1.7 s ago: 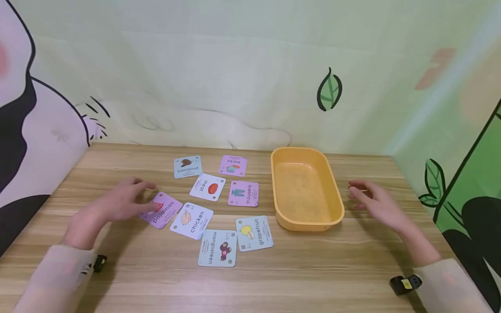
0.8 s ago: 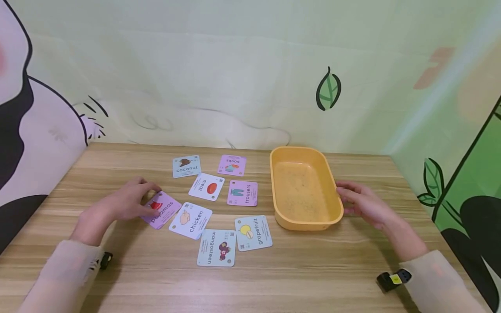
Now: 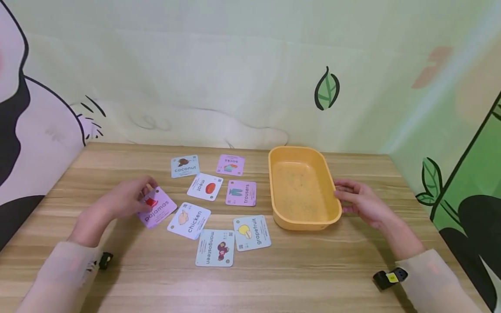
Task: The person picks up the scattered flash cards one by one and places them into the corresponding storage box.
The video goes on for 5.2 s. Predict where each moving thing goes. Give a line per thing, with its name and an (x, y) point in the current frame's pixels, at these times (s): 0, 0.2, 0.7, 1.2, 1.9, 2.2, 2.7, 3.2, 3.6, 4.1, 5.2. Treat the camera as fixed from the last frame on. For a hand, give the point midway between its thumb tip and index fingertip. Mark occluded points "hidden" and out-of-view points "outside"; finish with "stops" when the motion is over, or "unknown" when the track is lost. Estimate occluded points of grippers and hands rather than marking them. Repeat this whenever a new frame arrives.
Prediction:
purple pajamas flash card: (157, 208) (154, 207) (154, 204) (155, 196) (177, 187) (190, 187) (214, 188) (239, 193) (253, 191) (268, 189) (290, 202)
left hand: (161, 195) (156, 192) (152, 189) (150, 185) (167, 181) (179, 181) (200, 183) (224, 185) (236, 183) (251, 181) (261, 180)

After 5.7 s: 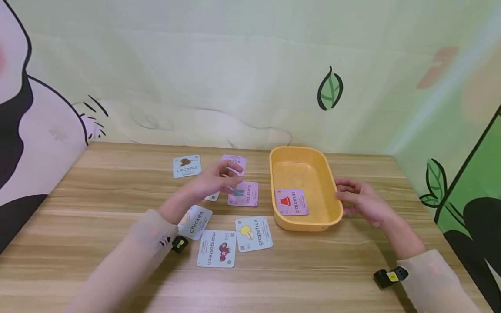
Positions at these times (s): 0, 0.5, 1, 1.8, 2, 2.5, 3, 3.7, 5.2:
light blue coconut flash card: (186, 166) (186, 166) (186, 166) (187, 164) (187, 164) (188, 165) (182, 168) (174, 169) (187, 169)
left hand: (240, 175) (213, 168) (199, 166) (187, 163) (186, 163) (185, 166) (178, 169) (170, 167) (179, 165)

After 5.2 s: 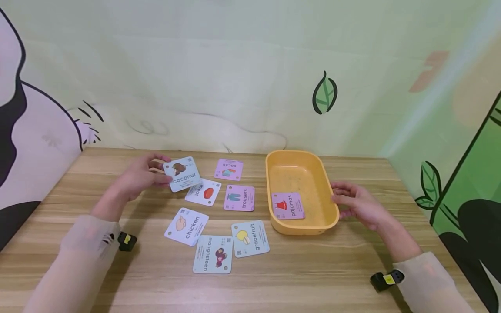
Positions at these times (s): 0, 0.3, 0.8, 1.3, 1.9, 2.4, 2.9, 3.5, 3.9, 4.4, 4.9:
light blue coconut flash card: (182, 174) (196, 176) (218, 180) (236, 184) (258, 185) (267, 185) (276, 188) (287, 194) stops
left hand: (175, 169) (187, 172) (207, 176) (224, 178) (244, 177) (253, 177) (264, 177) (259, 175) (247, 174) (225, 174) (209, 175)

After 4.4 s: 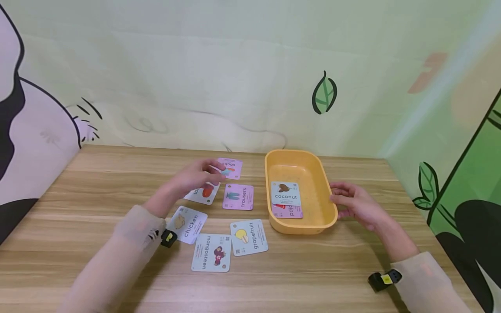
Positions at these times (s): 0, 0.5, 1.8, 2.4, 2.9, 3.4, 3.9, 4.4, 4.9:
white meat flash card: (203, 192) (203, 192) (201, 190) (200, 189) (197, 186) (196, 185) (197, 181) (204, 175) (218, 174)
left hand: (224, 173) (208, 174) (199, 182) (198, 182) (196, 179) (194, 176) (194, 172) (199, 168) (210, 169)

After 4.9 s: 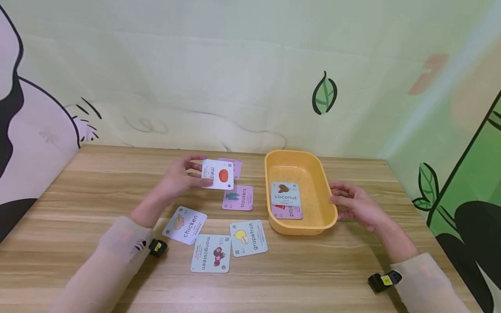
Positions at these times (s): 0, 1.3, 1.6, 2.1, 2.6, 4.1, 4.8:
white meat flash card: (218, 175) (258, 184) (262, 185) (271, 185) (277, 195) (285, 201) (285, 201)
left hand: (210, 169) (247, 177) (251, 177) (260, 175) (264, 174) (240, 182) (213, 194)

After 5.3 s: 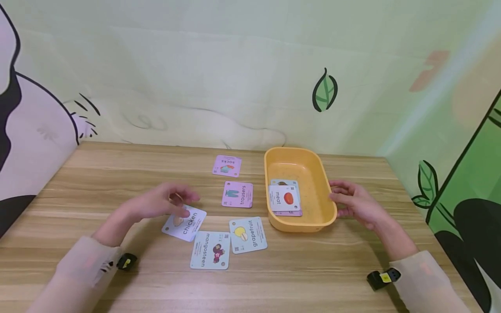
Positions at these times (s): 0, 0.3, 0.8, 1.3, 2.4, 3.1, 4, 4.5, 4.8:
pale blue chicken flash card: (184, 223) (184, 223) (185, 222) (185, 221) (184, 208) (187, 201) (210, 193) (223, 189) (232, 185)
left hand: (196, 204) (192, 209) (187, 215) (184, 214) (182, 198) (183, 192) (202, 186) (214, 181) (222, 178)

